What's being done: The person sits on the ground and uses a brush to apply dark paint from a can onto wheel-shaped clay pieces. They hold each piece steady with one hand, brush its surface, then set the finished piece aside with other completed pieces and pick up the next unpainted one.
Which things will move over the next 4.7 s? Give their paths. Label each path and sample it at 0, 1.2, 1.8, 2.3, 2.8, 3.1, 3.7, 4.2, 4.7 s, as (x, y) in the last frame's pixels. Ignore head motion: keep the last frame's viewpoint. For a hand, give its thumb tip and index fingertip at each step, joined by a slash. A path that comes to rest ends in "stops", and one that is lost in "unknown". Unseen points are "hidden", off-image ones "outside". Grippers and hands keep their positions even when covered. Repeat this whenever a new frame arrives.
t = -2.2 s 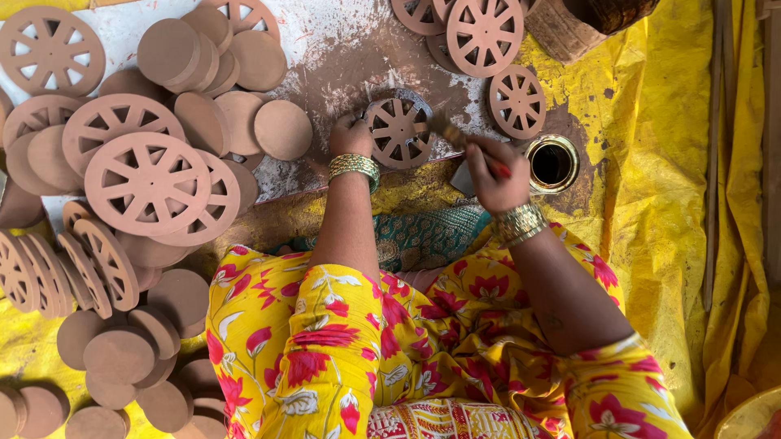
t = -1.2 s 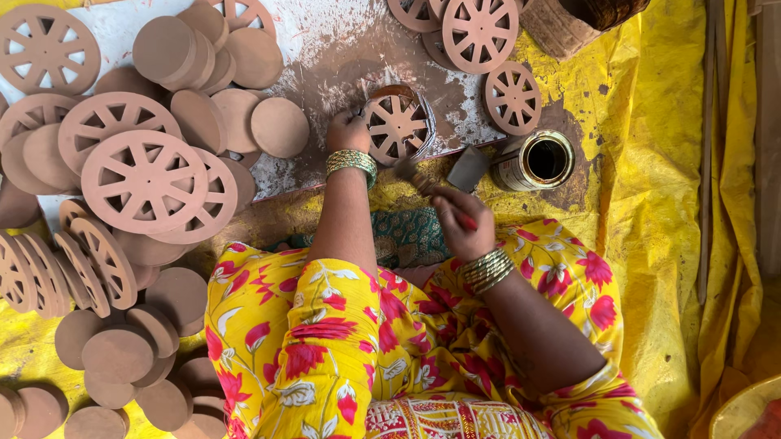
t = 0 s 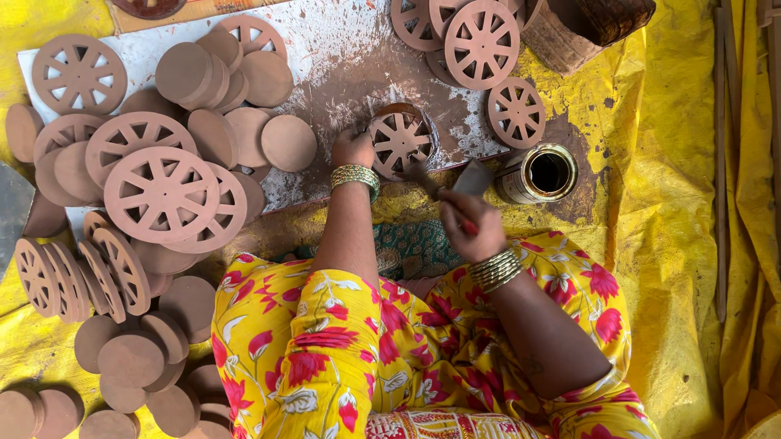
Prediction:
red-handled paintbrush: (442, 198) (445, 169) (419, 158) (420, 155) (410, 161) (436, 181) (440, 175) (435, 186) (420, 190)
left hand: (372, 118)/(367, 121) (372, 123)/(366, 126) (369, 130)/(371, 134) (369, 128)/(370, 137) (365, 132)/(365, 131) (363, 133)/(363, 131) (365, 132)/(367, 133) (366, 128)/(364, 129) (366, 127)/(361, 126)
right hand: (444, 207)/(442, 193) (441, 171)/(443, 156) (416, 175)/(421, 153) (414, 167)/(417, 147) (405, 176)/(405, 150) (433, 191)/(430, 175) (441, 187)/(439, 170) (430, 201)/(432, 178) (417, 205)/(420, 181)

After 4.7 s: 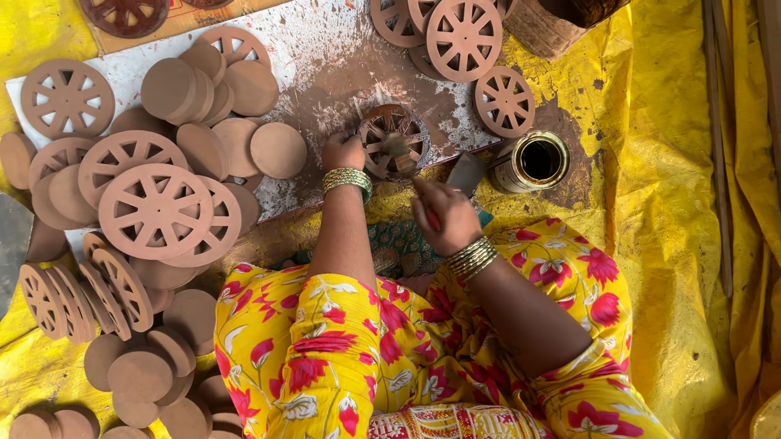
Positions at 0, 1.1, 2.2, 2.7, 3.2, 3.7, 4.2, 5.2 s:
red-handled paintbrush: (416, 185) (433, 177) (435, 193) (440, 197) (433, 161) (403, 155) (410, 155) (394, 185)
left hand: (358, 126)/(353, 126) (359, 126)/(357, 127) (358, 128)/(358, 128) (355, 126)/(351, 125) (354, 129)/(352, 129) (354, 129)/(353, 132) (358, 127)/(358, 128) (338, 98)/(340, 118)
right hand: (414, 201)/(415, 177) (428, 196)/(436, 173) (438, 217)/(436, 194) (437, 212)/(438, 193) (433, 176)/(432, 157) (397, 168)/(402, 143) (407, 167)/(410, 141) (396, 201)/(390, 171)

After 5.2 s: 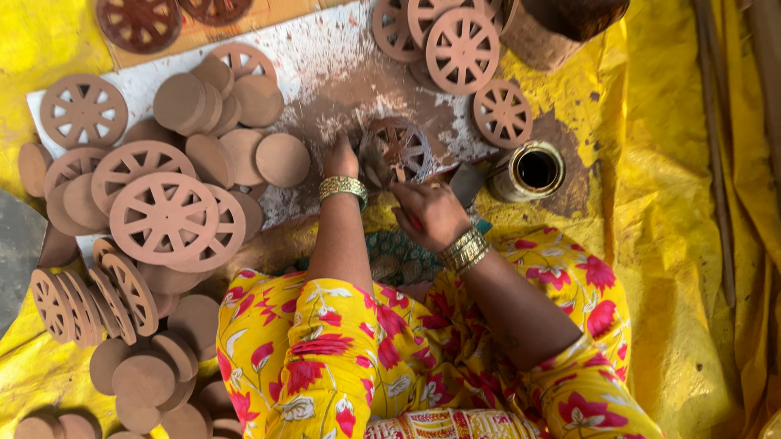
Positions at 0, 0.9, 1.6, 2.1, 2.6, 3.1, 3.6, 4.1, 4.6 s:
red-handled paintbrush: (395, 195) (531, 140) (559, 149) (537, 181) (542, 177) (475, 189) (409, 171) (407, 174) (434, 161)
small spoked clay wheel: (395, 152) (398, 141) (369, 118) (386, 107) (386, 108) (371, 120) (362, 129) (363, 139) (365, 138)
left hand: (341, 110)/(344, 131) (372, 118)/(365, 122) (354, 107)/(348, 120) (370, 90)/(374, 117) (365, 97)/(374, 115) (329, 104)/(352, 124) (314, 112)/(321, 123) (321, 128)/(320, 134) (325, 126)/(334, 133)
right hand: (397, 210)/(392, 182) (534, 158)/(562, 129) (579, 153)/(566, 131) (550, 174)/(540, 153) (552, 184)/(550, 164) (483, 189)/(475, 172) (413, 184)/(411, 160) (409, 192)/(410, 169) (433, 173)/(438, 153)

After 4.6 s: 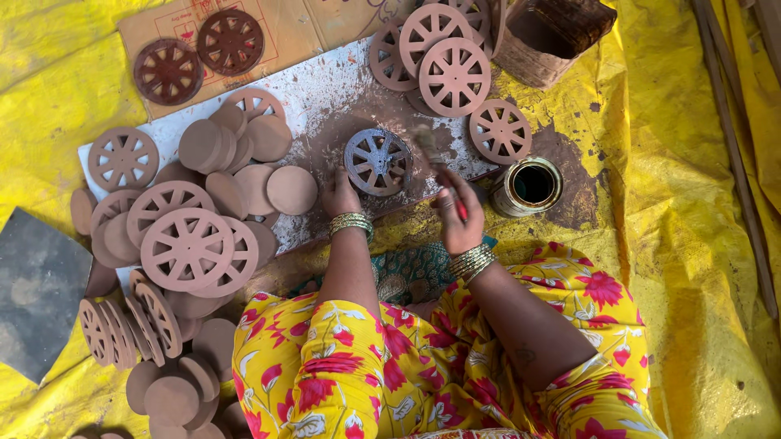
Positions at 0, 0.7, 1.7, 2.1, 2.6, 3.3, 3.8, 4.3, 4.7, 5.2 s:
red-handled paintbrush: (444, 179) (402, 198) (421, 183) (430, 213) (440, 210) (569, 211) (562, 198) (578, 198) (577, 201) (583, 203)
small spoked clay wheel: (377, 162) (386, 157) (389, 156) (391, 157) (392, 156) (386, 149) (381, 154) (382, 151) (384, 150) (388, 148)
left hand: (338, 154)/(348, 159) (353, 152)/(355, 158) (359, 154)/(360, 160) (359, 157)/(362, 167) (359, 155)/(362, 163) (355, 147)/(355, 151) (350, 149)/(348, 158) (351, 148)/(351, 155) (354, 147)/(353, 155) (358, 146)/(357, 155)
right hand: (443, 192)/(447, 171) (409, 218)/(406, 193) (426, 196)/(423, 176) (435, 222)/(429, 206) (443, 219)/(437, 202) (576, 224)/(586, 209) (562, 205)/(573, 192) (586, 212)/(596, 200) (588, 206)/(595, 202) (592, 209)/(600, 205)

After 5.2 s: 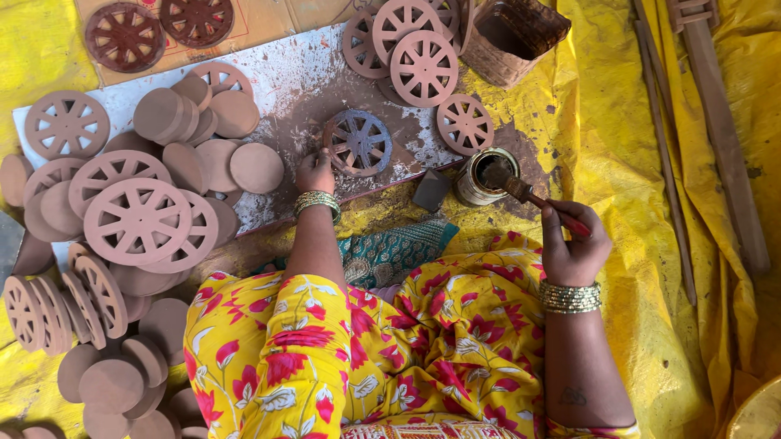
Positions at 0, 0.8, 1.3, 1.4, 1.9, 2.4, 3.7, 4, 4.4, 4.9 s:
red-handled paintbrush: (537, 201) (545, 208) (477, 181) (445, 174) (407, 177) (412, 168) (405, 162) (382, 171) (388, 170) (395, 166)
small spoked clay wheel: (358, 143) (363, 142) (370, 143) (371, 142) (376, 146) (373, 146) (366, 149) stops
left hand: (327, 139)/(325, 147) (333, 136)/(330, 146) (337, 138)/(338, 146) (339, 139)/(340, 148) (345, 142)/(343, 150) (341, 144)/(340, 152) (334, 147)/(336, 156) (326, 147)/(331, 161) (312, 139)/(326, 166) (310, 139)/(326, 169)
right hand: (545, 208)/(551, 203) (559, 220)/(565, 215) (511, 186)/(501, 181) (476, 178)/(469, 172) (416, 184)/(418, 177) (417, 180)/(418, 171) (406, 174)/(406, 164) (389, 183)/(391, 171) (390, 183)/(389, 168) (396, 176)/(398, 162)

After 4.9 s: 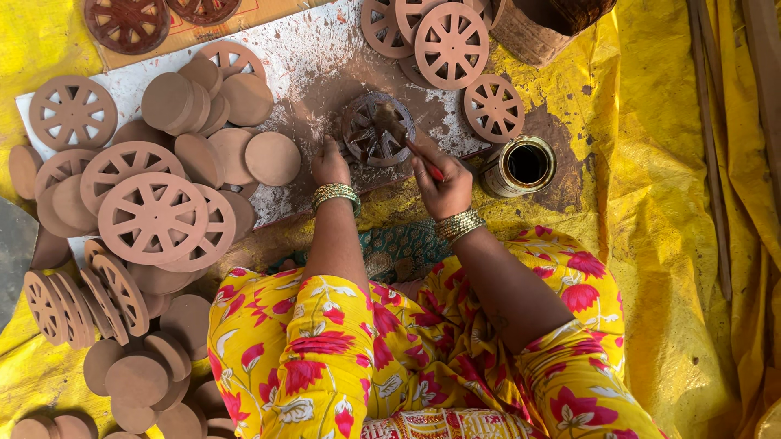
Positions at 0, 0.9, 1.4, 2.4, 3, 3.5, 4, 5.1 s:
red-handled paintbrush: (414, 149) (416, 158) (421, 152) (414, 172) (427, 149) (413, 184) (391, 196) (396, 171)
left hand: (324, 119)/(340, 150) (343, 116)/(349, 143) (349, 120)/(349, 135) (351, 122)/(346, 130) (350, 122)/(349, 128) (354, 120)/(353, 126) (352, 122)/(351, 131) (343, 110)/(348, 121)
right hand: (415, 159)/(417, 144) (423, 171)/(425, 157) (425, 167)/(426, 151) (425, 186)/(425, 171) (437, 169)/(433, 160) (420, 208)/(414, 195) (407, 224)/(392, 207) (414, 193)/(402, 191)

